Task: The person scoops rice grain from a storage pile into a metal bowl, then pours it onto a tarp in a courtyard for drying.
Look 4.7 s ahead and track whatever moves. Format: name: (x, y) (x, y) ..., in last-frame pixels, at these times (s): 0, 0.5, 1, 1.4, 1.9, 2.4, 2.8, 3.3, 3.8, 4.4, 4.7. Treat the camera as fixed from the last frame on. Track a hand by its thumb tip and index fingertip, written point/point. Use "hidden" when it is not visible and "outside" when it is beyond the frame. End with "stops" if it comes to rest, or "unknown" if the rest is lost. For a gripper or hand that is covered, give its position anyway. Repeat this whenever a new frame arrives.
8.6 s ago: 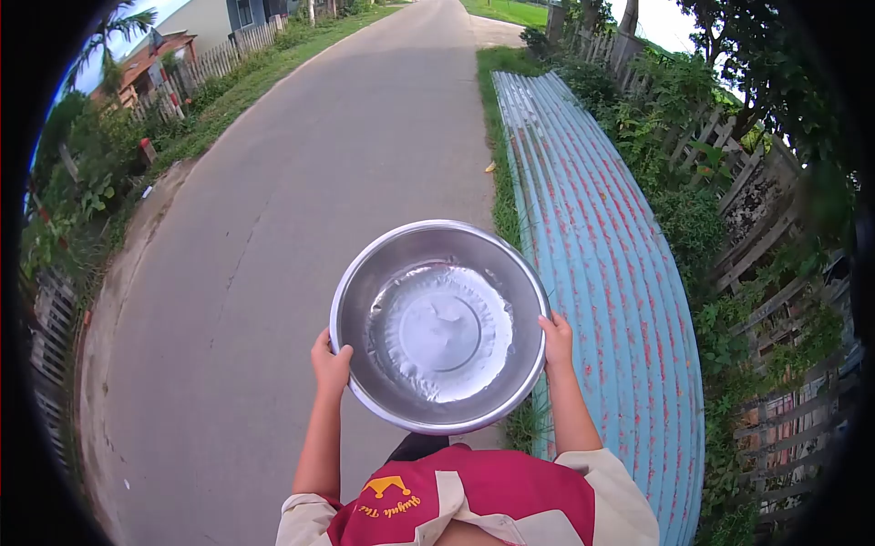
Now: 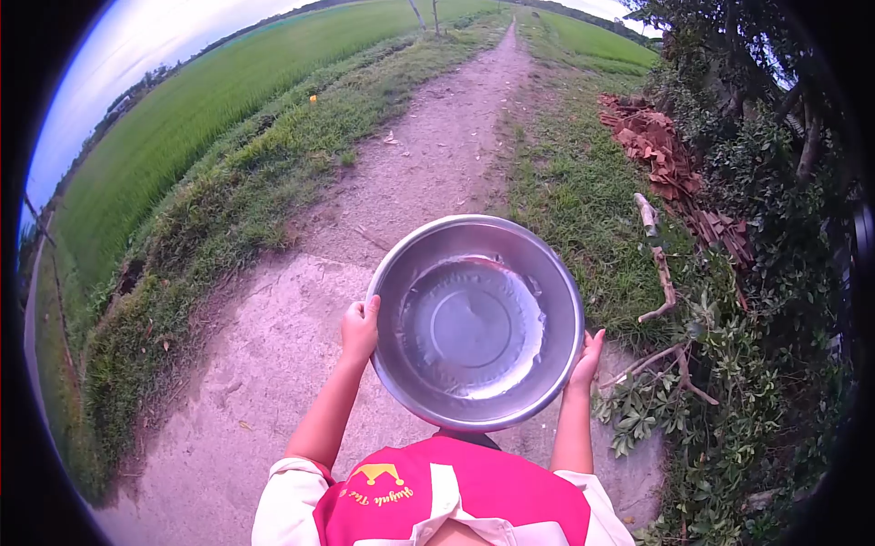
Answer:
large round metal bowl: (474, 324) (459, 140) (495, 92) (496, 65) (508, 51) (512, 41) (521, 35) (529, 31) (535, 28) (547, 29) (552, 30)
left hand: (375, 297)/(372, 313) (400, 134)/(400, 148) (459, 83)/(457, 90) (468, 59)/(467, 65) (489, 45)/(487, 49) (495, 39)/(494, 41) (508, 31)/(506, 32) (517, 27)/(516, 28) (525, 25)/(524, 26) (536, 25)/(537, 28) (543, 26)/(543, 28)
right hand: (602, 331)/(574, 324) (522, 137)/(513, 141) (538, 99)/(532, 102) (532, 65)/(527, 69) (535, 57)/(531, 58) (533, 44)/(531, 45) (540, 39)/(538, 39) (545, 35)/(544, 35) (549, 32)/(547, 32) (559, 32)/(558, 32) (563, 32)/(562, 33)

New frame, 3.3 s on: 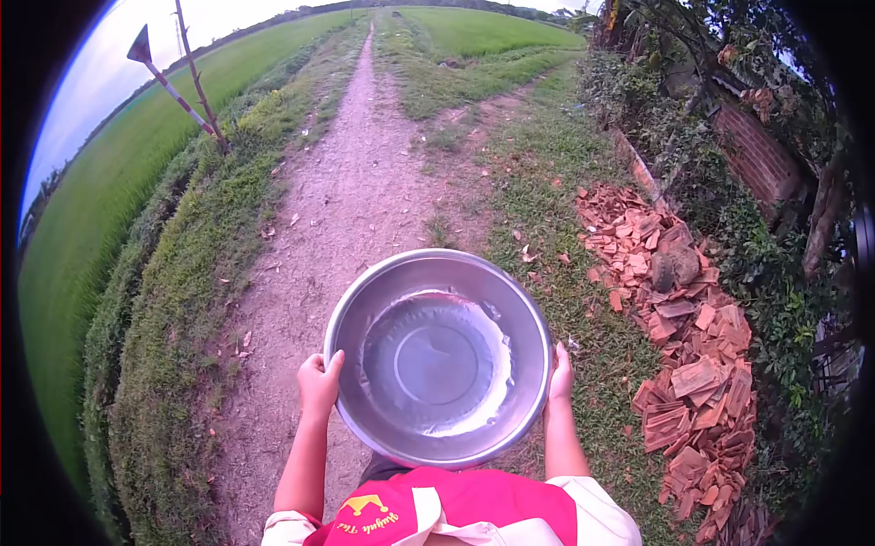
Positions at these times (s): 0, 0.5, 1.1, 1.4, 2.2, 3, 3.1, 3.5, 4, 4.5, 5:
large round metal bowl: (437, 359) (438, 151) (460, 88) (466, 73) (484, 59) (498, 53) (499, 52) (511, 53) (519, 53) (531, 53) (536, 52)
left hand: (339, 354)/(335, 367) (385, 141)/(380, 152) (423, 80)/(425, 89) (437, 66)/(437, 73) (464, 52)/(465, 57) (484, 47)/(484, 50) (485, 48)/(485, 51) (500, 47)/(500, 50) (509, 48)/(508, 50) (523, 49)/(522, 50) (528, 49)/(527, 50)
right hand: (561, 344)/(545, 341) (513, 159)/(502, 158) (502, 89)/(496, 90) (501, 77)/(496, 78) (507, 63)/(505, 64) (516, 56)/(514, 57) (516, 54)/(514, 54) (526, 58)/(524, 58) (531, 56)/(530, 57) (542, 57)/(541, 57) (546, 55)/(545, 55)

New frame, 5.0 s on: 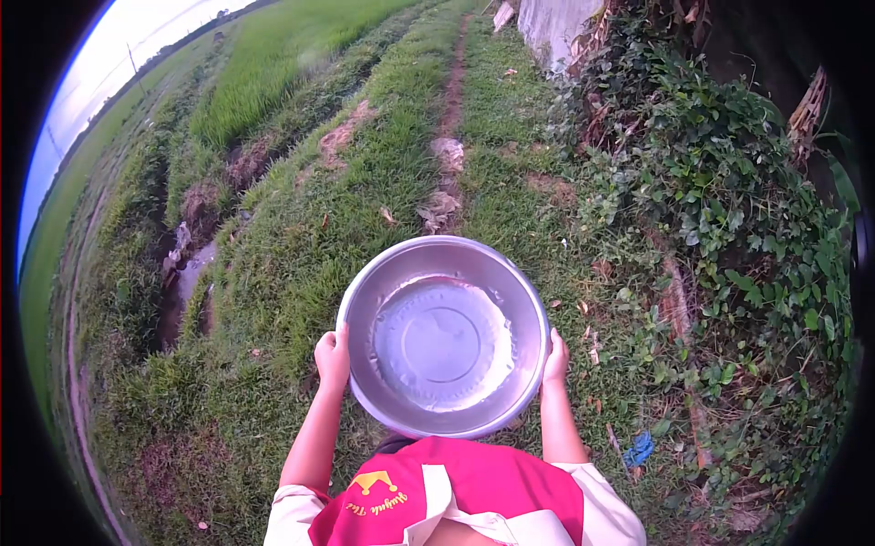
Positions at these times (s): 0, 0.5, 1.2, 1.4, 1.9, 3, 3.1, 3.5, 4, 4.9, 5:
large round metal bowl: (443, 339) (483, 130) (480, 48) (483, 47) (472, 28) (469, 8) (470, 8) (473, 5) stops
left hand: (342, 323)/(343, 344) (427, 117)/(424, 129) (449, 41)/(448, 47) (458, 36)/(456, 41) (450, 22)/(450, 27) (454, 4)/(454, 7) (455, 5)/(455, 7) (460, 2)/(460, 4) stops
right hand: (555, 328)/(540, 327) (547, 140)/(538, 142) (517, 52)/(512, 53) (519, 55)/(515, 57) (498, 31)/(495, 32) (486, 10)/(484, 10) (487, 9)/(485, 10) (488, 7)/(486, 8) (484, 2)/(481, 4) stops

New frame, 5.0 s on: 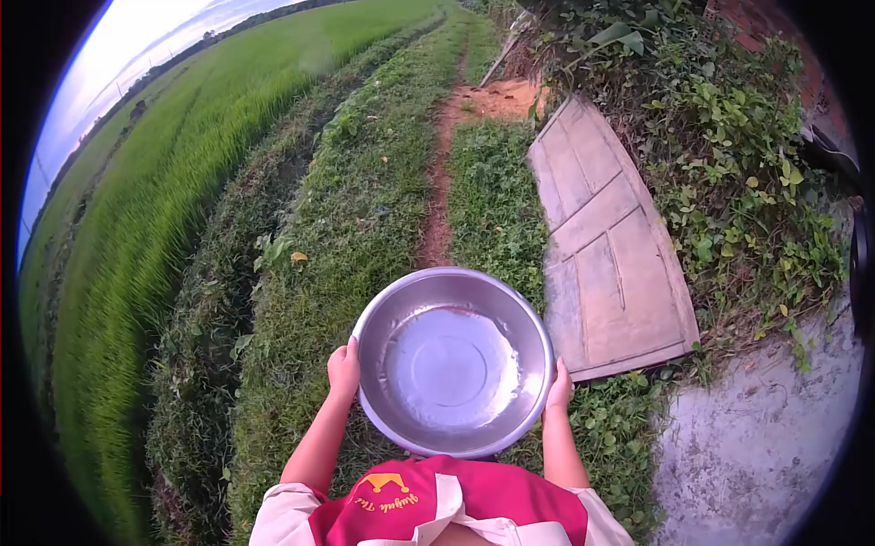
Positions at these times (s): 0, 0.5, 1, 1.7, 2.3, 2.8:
large round metal bowl: (451, 362) (463, 161) (448, 96) (449, 68) (472, 58) (487, 55)
left hand: (351, 339)/(356, 358) (403, 151)/(405, 166) (409, 90)/(410, 99) (426, 70)/(424, 71) (452, 55)/(452, 56) (470, 52)/(470, 52)
right hand: (563, 361)/(549, 359) (526, 160)/(520, 165) (492, 97)/(487, 100) (476, 65)/(473, 67) (493, 59)/(492, 63) (496, 56)/(496, 59)

